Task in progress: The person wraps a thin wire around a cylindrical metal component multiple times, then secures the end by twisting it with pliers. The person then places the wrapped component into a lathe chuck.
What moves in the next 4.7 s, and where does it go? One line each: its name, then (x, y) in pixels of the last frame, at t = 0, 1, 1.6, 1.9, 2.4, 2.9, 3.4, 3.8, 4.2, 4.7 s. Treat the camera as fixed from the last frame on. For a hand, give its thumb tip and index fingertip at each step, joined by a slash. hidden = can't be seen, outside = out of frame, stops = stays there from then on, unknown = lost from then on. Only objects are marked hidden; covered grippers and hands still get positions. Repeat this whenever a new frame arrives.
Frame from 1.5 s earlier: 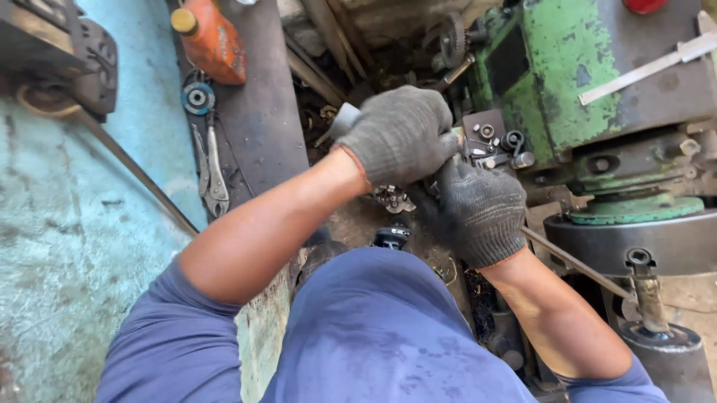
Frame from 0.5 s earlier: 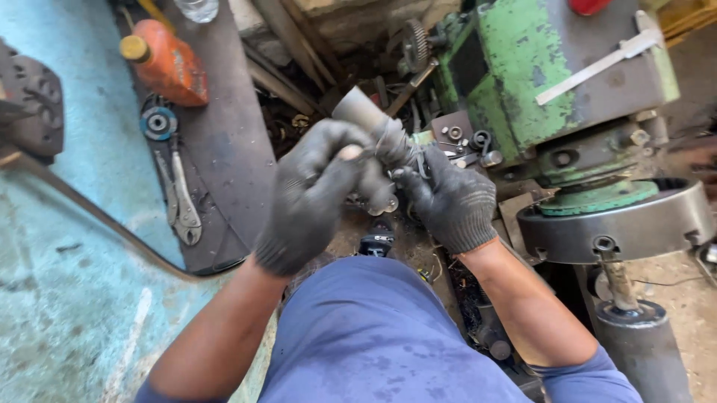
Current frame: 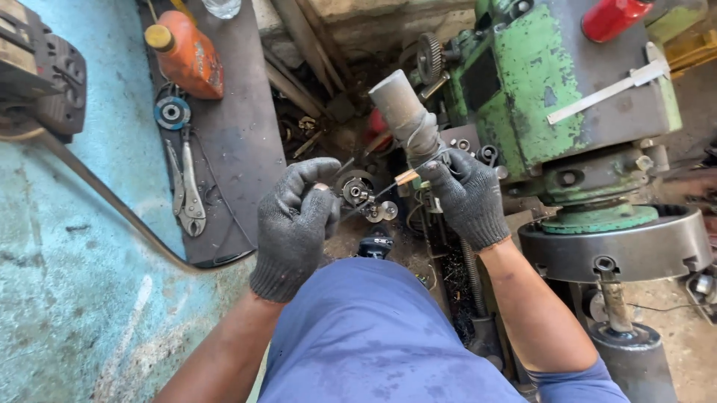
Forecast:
metal file with grey cylindrical handle: (417, 132) (439, 143) (342, 258) (420, 151) (376, 234) (404, 164) (408, 148) (430, 134) (428, 128) (401, 208)
thin dark wire: (387, 189) (389, 195) (351, 239) (422, 156) (380, 203) (407, 163) (421, 181) (444, 167) (447, 165) hidden
left hand: (323, 190)/(339, 168) (367, 202)/(356, 203) (340, 97)/(327, 99) (366, 244)/(359, 248) (377, 181)/(372, 168) (418, 204)/(403, 198) (407, 201)/(411, 193) (382, 232)/(368, 176) (434, 191)/(434, 190) (418, 161)/(418, 171)
right hand: (429, 152)/(433, 168) (461, 156)/(432, 177) (367, 276)/(362, 238) (437, 176)/(438, 162) (401, 267)/(402, 213) (414, 201)/(431, 189) (419, 179)/(434, 148) (447, 162)/(454, 143) (445, 159)/(467, 133) (382, 220)/(403, 193)

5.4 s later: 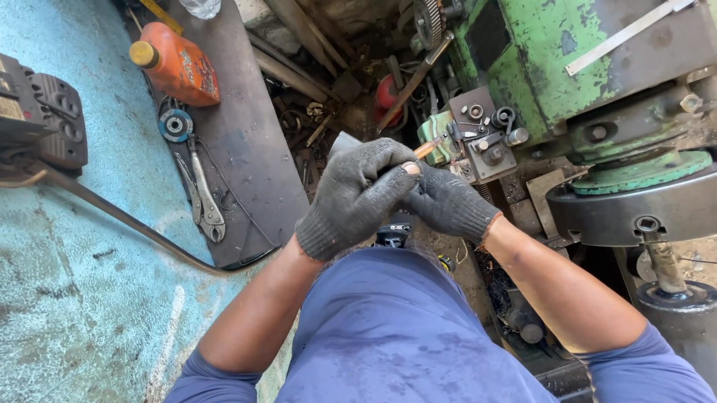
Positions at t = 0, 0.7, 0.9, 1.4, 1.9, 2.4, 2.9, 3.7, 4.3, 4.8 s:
metal file with grey cylindrical handle: (347, 148) (427, 103) (429, 111) (382, 154) (383, 160) (368, 158) (352, 147) (368, 130) (349, 148) (332, 179)
thin dark wire: hidden (410, 179) (402, 193) (397, 162) (412, 181) (382, 169) (371, 162) (369, 138) (355, 159) (350, 186)
left hand: (413, 159)/(422, 164) (359, 240)/(364, 254) (349, 244)/(351, 257) (413, 212)/(395, 206) (406, 210)/(394, 212) (366, 188)/(374, 193) (351, 176)/(353, 198) (361, 175)/(358, 168) (342, 183)/(338, 200) (321, 204)/(301, 146)
right hand: (393, 184)/(396, 178) (436, 120)/(453, 130) (441, 122)/(453, 136) (403, 196)/(429, 176) (395, 196)/(406, 166) (377, 183)/(394, 173) (368, 175)/(380, 142) (374, 144)/(380, 149) (360, 162)/(374, 165) (352, 188)/(372, 190)

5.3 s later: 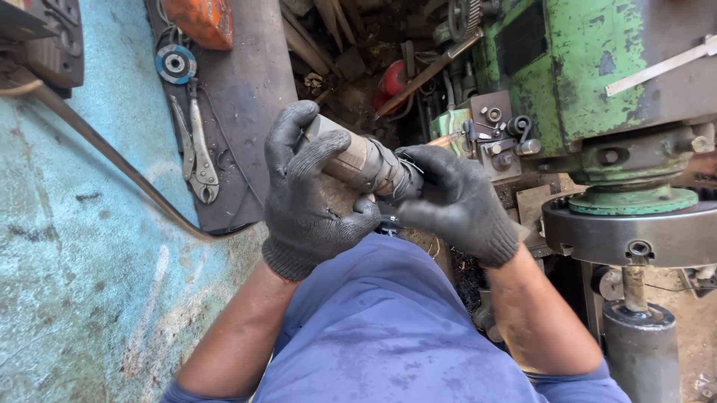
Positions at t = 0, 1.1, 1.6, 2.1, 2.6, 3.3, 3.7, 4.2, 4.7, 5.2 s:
metal file with grey cylindrical handle: (375, 168) (394, 155) (397, 151) (436, 111) (419, 103) (426, 103) (479, 85) (473, 103) (392, 213) (499, 107)
thin dark wire: (389, 174) (400, 160) (401, 157) (436, 111) (417, 99) (424, 100) (477, 81) (471, 100) (389, 211) (498, 105)
thin dark wire: hidden hidden hidden hidden (434, 147) (443, 144) (426, 179) (406, 177) (456, 160) (493, 172)
left hand: (360, 199)/(339, 141) (225, 179)/(230, 169) (251, 190)/(236, 190) (235, 166)/(238, 163) (424, 151)/(424, 146) (423, 163)/(423, 166) (377, 216)/(380, 220) (345, 192)/(343, 199) unknown
right hand: (399, 210)/(404, 150) (407, 189)/(425, 180) (416, 195)/(420, 159) (440, 153)/(432, 155) (446, 127)/(430, 115) (458, 129)/(452, 158) (502, 114)/(493, 139) (499, 139)/(501, 180) (431, 225)/(462, 256) (529, 142)/(526, 192)

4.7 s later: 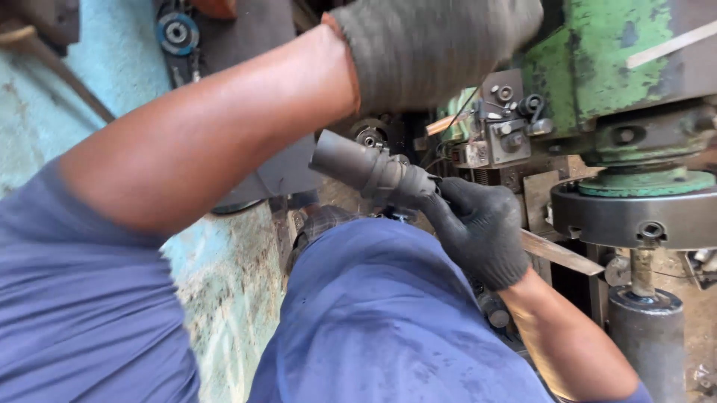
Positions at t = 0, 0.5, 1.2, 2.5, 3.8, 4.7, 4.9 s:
metal file with grey cylindrical handle: (387, 179) (499, 65) (377, 184) (420, 158) (387, 159) (303, 140) (277, 149)
thin dark wire: (383, 177) (498, 64) (370, 183) (417, 158) (379, 160) hidden hidden
thin dark wire: (454, 123) (492, 134) (429, 132) (447, 178) (402, 169) (305, 144) (280, 158)
right hand: (427, 192)/(458, 223) (530, 104)/(525, 157) (425, 193)/(423, 196) (462, 188)/(452, 192) (422, 208)/(413, 165) (317, 154)/(322, 136) (287, 161)/(285, 132)

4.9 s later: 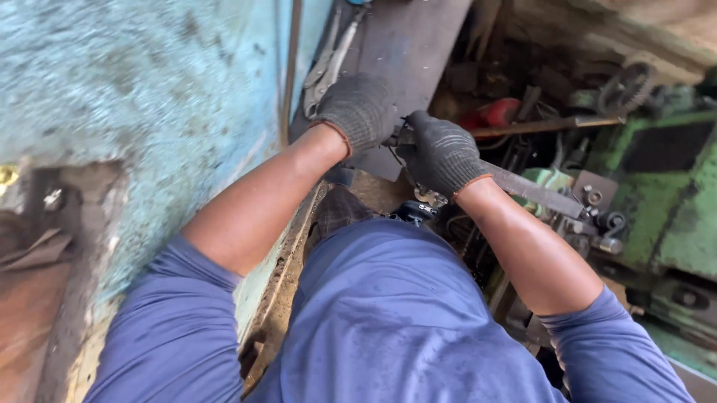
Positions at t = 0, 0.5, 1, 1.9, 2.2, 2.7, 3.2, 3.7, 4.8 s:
metal file with grey cylindrical handle: (399, 134) (393, 110) (379, 96) (347, 55) (390, 87) (386, 54) (401, 35) stops
thin dark wire: (395, 143) (393, 114) (381, 94) (401, 80) (394, 85) (396, 75) (408, 53) (401, 50) (408, 48)
left hand: (390, 111)/(382, 121) (381, 110)/(374, 115) (379, 74)/(384, 81) (397, 67)/(383, 78) (396, 63)/(395, 76) (391, 69)/(395, 69) (406, 64)/(402, 59) (397, 60)/(392, 64) (405, 55)/(398, 65)
right hand: (399, 149)/(413, 125) (403, 131)/(398, 91) (380, 121)/(382, 93) (399, 91)/(402, 98) (394, 89)/(399, 100) (400, 87)/(399, 94) (408, 52)/(412, 64) (414, 56)/(416, 30) (412, 61)/(412, 51)

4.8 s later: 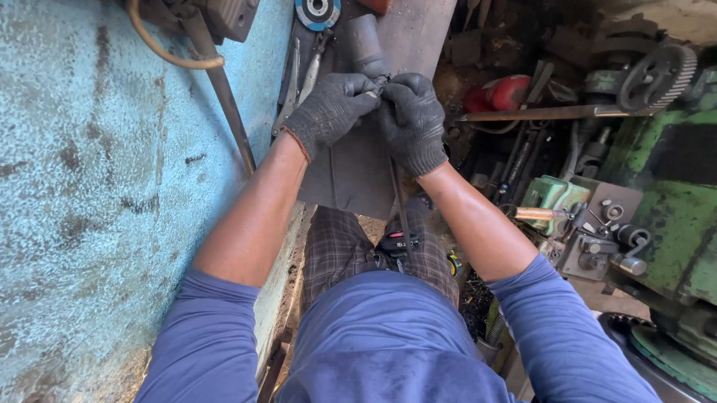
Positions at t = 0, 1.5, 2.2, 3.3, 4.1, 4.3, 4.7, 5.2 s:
thin dark wire: (380, 87) (389, 93) (394, 83) (372, 85) (371, 88) (383, 89) (377, 93) (382, 88)
left hand: (378, 94)/(371, 108) (380, 99)/(378, 109) (391, 92)/(396, 97) (372, 91)/(366, 89) (359, 99)/(363, 100) (364, 99)/(369, 103) (364, 93)/(369, 97) (367, 82)/(371, 86)
right hand: (387, 100)/(385, 92) (391, 102)/(394, 93) (394, 101)/(399, 76) (374, 90)/(382, 77) (383, 83)/(376, 86) (402, 81)/(405, 78) (374, 125)/(386, 78) (382, 107)/(405, 83)

